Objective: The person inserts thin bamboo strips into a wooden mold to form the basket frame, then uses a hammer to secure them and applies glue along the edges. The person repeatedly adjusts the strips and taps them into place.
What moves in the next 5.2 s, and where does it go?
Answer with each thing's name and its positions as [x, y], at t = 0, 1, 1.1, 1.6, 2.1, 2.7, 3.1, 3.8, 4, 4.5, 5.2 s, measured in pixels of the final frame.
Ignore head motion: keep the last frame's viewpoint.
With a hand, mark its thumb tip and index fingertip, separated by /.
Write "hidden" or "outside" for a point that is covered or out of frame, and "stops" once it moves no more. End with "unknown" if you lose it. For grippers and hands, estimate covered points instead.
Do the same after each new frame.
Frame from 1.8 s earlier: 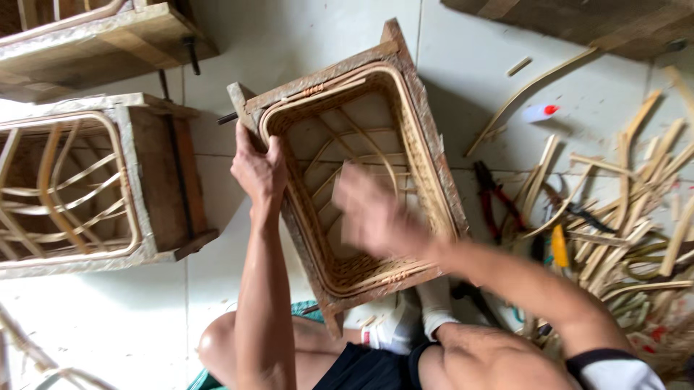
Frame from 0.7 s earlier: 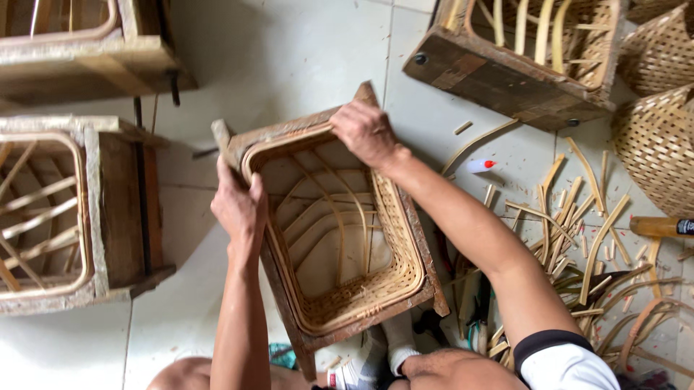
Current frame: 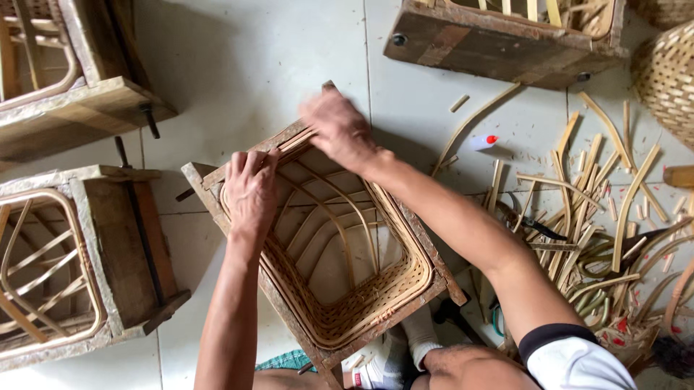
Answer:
wooden mold with woven basket: [325, 233] [323, 231] [323, 232] [305, 238] [301, 236] [318, 227] [319, 226] [316, 224] [317, 224] [317, 225] [338, 219]
yellow-handled pruning shears: [534, 230] [534, 230] [534, 230] [534, 230] [534, 230] [609, 280] [341, 203] [308, 189] [308, 188] [307, 188] hidden
left hand: [265, 171]/[276, 147] [262, 164]/[264, 162] [264, 162]/[264, 162] [248, 170]/[251, 171] [241, 177]/[248, 174] [256, 157]/[268, 148] [270, 158]/[274, 151] [265, 171]/[278, 150] [268, 172]/[278, 150] [266, 163]/[274, 154] [259, 165]/[274, 140]
right hand: [313, 130]/[315, 119] [327, 135]/[338, 130] [325, 136]/[335, 130] [488, 175]/[488, 159] [502, 270]/[542, 227] [599, 281]/[591, 277] [345, 234]/[350, 236] [319, 226]/[315, 204] [319, 226]/[314, 198] [317, 224]/[319, 213] [419, 195]/[418, 187]

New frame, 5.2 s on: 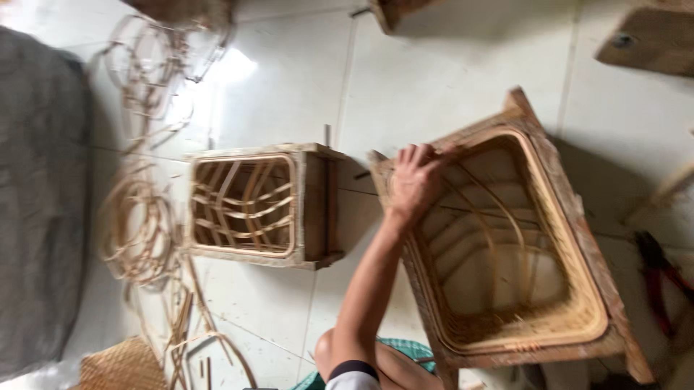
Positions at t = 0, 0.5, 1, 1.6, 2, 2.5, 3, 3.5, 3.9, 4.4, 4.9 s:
wooden mold with woven basket: [504, 241] [496, 232] [495, 250] [487, 251] [486, 247] [484, 252] [481, 242] [481, 248] [475, 264] [463, 259] [466, 250]
left hand: [433, 168]/[454, 145] [445, 149]/[451, 136] [455, 168]/[462, 156] [454, 190]/[459, 179] [457, 188]/[460, 178] [464, 183]/[461, 174] [462, 171]/[461, 171] [452, 181]/[455, 182] [449, 188]/[452, 179] [431, 188]/[433, 179] [437, 188]/[433, 184]
right hand: [633, 243]/[633, 232] [561, 230]/[557, 219] [465, 151]/[470, 166] [466, 172]/[477, 174] [466, 173]/[473, 175] [466, 165]/[471, 171] [644, 368]/[639, 363] [627, 364]/[645, 367] outside/[500, 376] outside/[521, 387] outside

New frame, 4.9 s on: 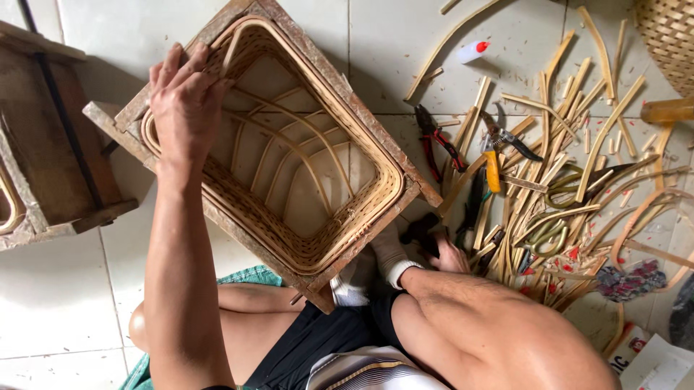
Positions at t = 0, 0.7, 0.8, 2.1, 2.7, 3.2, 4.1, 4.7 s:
dark metal hammer: [425, 233] [387, 251] [409, 233] [414, 169] [333, 242] [334, 171] [454, 239] hidden
left hand: [222, 82]/[216, 77] [222, 81]/[217, 83] [223, 84]/[212, 88] [221, 79]/[219, 76] [218, 83]/[215, 82] [218, 76]/[214, 73] [224, 70]/[222, 64] [211, 88]/[206, 86]
right hand: [418, 242]/[428, 228] [395, 255]/[380, 233] [412, 245]/[398, 222] [404, 186]/[398, 156] [337, 248]/[333, 230] [340, 199]/[319, 154] [483, 265]/[480, 253] [387, 237]/[379, 230]

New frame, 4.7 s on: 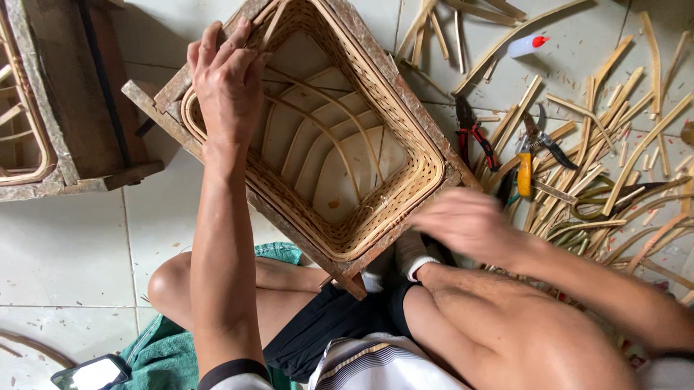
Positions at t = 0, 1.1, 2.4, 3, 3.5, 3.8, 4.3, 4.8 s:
wooden mold with woven basket: [310, 125] [312, 132] [320, 151] [320, 149] [316, 146] [319, 147] [309, 140] [309, 147]
curved bamboo strip: [477, 11] [477, 11] [477, 11] [477, 11] outside [431, 18] [393, 70] [391, 84]
left hand: [259, 55]/[254, 53] [266, 57]/[259, 57] [245, 62]/[228, 32] [239, 54]/[233, 37] [250, 64]/[218, 21] [243, 55]/[231, 36] [228, 62]/[231, 40] [237, 55]/[228, 36]
right hand: [424, 232]/[417, 224] [322, 201]/[321, 188] [364, 78]/[331, 83] [362, 84]/[328, 87] outside unknown

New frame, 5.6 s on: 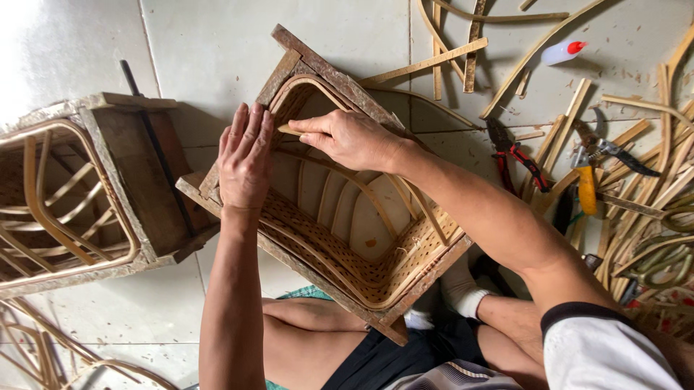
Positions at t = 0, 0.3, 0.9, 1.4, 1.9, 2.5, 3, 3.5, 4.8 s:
wooden mold with woven basket: [336, 193] [335, 193] [347, 183] [340, 187] [338, 189] [309, 160] [297, 175] [304, 179] [329, 176]
red-handled pliers: [512, 155] [512, 155] [512, 155] [512, 155] [512, 155] [512, 155] [512, 155] [512, 155] [257, 232]
curved bamboo strip: [380, 157] [389, 155] [291, 135] stops
left hand: [261, 137]/[271, 112] [260, 142]/[268, 109] [254, 156]/[225, 164] [247, 161]/[220, 173] [239, 165]/[216, 173] [215, 167]/[194, 184] [245, 264]/[221, 273] [253, 258]/[206, 252] [267, 237]/[214, 232]
right hand: [300, 140]/[287, 124] [309, 151]/[301, 119] [488, 158]/[482, 131] outside [519, 382]/[493, 344] [425, 172]/[445, 132] [571, 324]/[574, 276] [506, 195]/[524, 153] [299, 234]/[296, 214]

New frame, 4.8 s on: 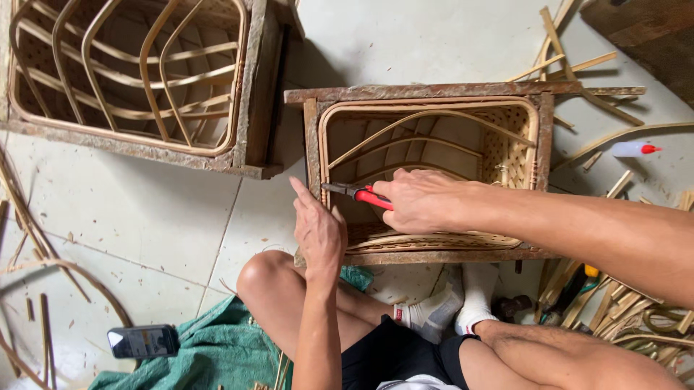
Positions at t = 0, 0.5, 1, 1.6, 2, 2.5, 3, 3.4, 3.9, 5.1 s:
wooden mold with woven basket: [425, 175] [419, 174] [405, 175] [404, 184] [403, 184] [419, 189] [407, 184] [405, 180] [403, 189] [378, 202]
dark metal hammer: [514, 308] [514, 308] [514, 308] [514, 308] [514, 308] [514, 308] [514, 308] [541, 330] [520, 310] [541, 257]
red-handled pliers: [363, 195] [367, 199] [593, 297] [590, 246] [603, 217] [555, 213] [561, 215] stops
left hand: [334, 207]/[292, 181] [332, 202]/[311, 188] [333, 202]/[295, 180] [438, 274]/[446, 240] [440, 274]/[448, 242] [420, 236]/[428, 215] [330, 224]/[300, 205] [329, 224]/[307, 199] [442, 284]/[457, 251] [308, 227]/[290, 210]
right hand: [396, 213]/[387, 196] [396, 216]/[391, 202] [568, 297]/[573, 306] [550, 255]/[562, 252] [561, 228]/[569, 237] [544, 254]/[551, 237] outside/[540, 378] outside [536, 326]/[538, 316] [561, 75]/[563, 74]

